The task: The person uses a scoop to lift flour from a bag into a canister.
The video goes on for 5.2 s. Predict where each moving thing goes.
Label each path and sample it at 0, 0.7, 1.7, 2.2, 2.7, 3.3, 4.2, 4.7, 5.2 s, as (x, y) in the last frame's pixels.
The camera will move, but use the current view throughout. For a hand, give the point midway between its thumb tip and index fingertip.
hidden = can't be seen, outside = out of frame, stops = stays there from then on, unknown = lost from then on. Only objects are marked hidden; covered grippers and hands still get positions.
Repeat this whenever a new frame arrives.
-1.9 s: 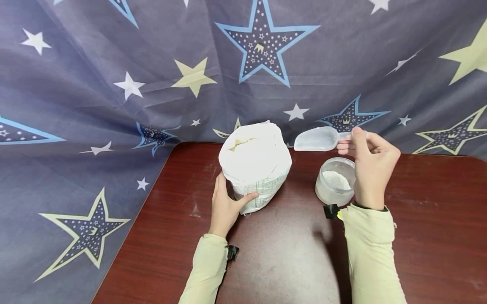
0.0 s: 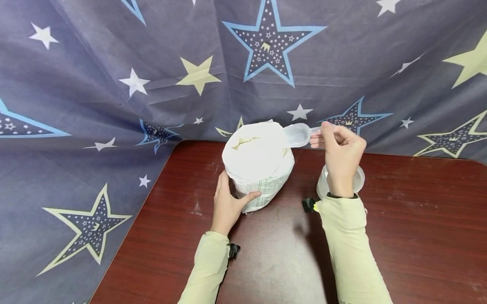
translucent plastic scoop: (297, 136) (278, 139) (252, 146) (251, 146) (264, 146) (271, 144) (277, 142) (291, 142) (313, 149)
right hand: (314, 126) (289, 128) (253, 137) (251, 137) (268, 135) (283, 132) (294, 134) (309, 135) (332, 146)

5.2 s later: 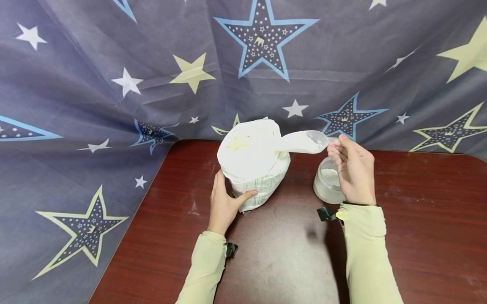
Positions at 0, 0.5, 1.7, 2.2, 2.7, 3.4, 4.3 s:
translucent plastic scoop: (310, 142) (337, 150) (366, 158) (366, 161) (365, 162) (362, 163) (366, 157)
right hand: (329, 138) (358, 148) (389, 151) (388, 150) (382, 150) (376, 150) (386, 147)

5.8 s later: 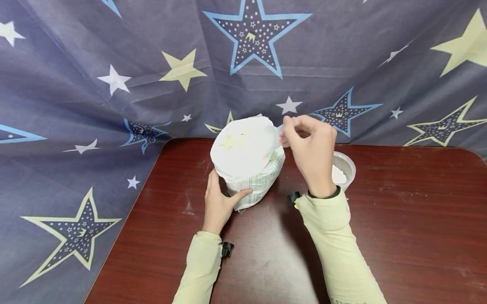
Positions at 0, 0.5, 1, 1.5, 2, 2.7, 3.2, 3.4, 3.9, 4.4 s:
translucent plastic scoop: (269, 139) (263, 147) (250, 153) (246, 154) (253, 154) (260, 151) (263, 146) (266, 145) (275, 140) (288, 139)
right hand: (277, 124) (265, 139) (251, 146) (246, 146) (259, 142) (273, 139) (278, 136) (283, 135) (296, 134) (310, 134)

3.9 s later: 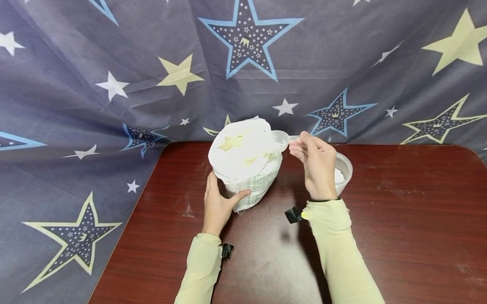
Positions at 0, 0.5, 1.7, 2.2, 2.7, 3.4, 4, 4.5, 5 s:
translucent plastic scoop: (272, 142) (284, 140) (340, 148) (365, 149) (372, 154) (367, 158) (361, 160) (358, 161) (357, 162)
right hand: (291, 135) (305, 135) (362, 147) (390, 149) (397, 150) (391, 149) (384, 149) (378, 149) (374, 150)

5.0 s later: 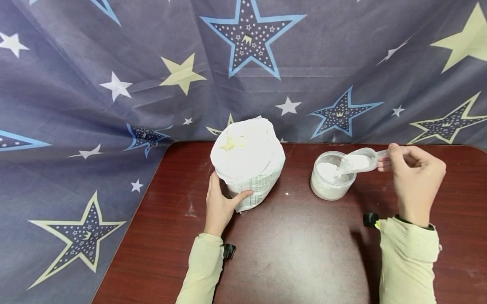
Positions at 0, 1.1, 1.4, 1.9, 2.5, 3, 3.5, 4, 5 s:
translucent plastic scoop: (362, 160) (360, 160) (363, 159) (366, 158) (366, 154) (351, 149) (322, 137) (294, 132) (271, 137)
right hand: (379, 148) (377, 147) (379, 147) (382, 147) (388, 144) (374, 140) (345, 127) (314, 119) (279, 127)

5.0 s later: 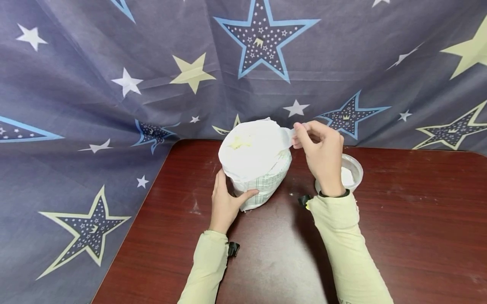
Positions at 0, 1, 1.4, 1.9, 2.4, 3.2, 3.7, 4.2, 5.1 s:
translucent plastic scoop: (280, 139) (259, 149) (248, 151) (247, 154) (245, 156) (259, 154) (265, 150) (267, 148) (271, 147)
right hand: (288, 130) (259, 140) (248, 143) (247, 149) (244, 151) (264, 141) (275, 138) (279, 136) (286, 136)

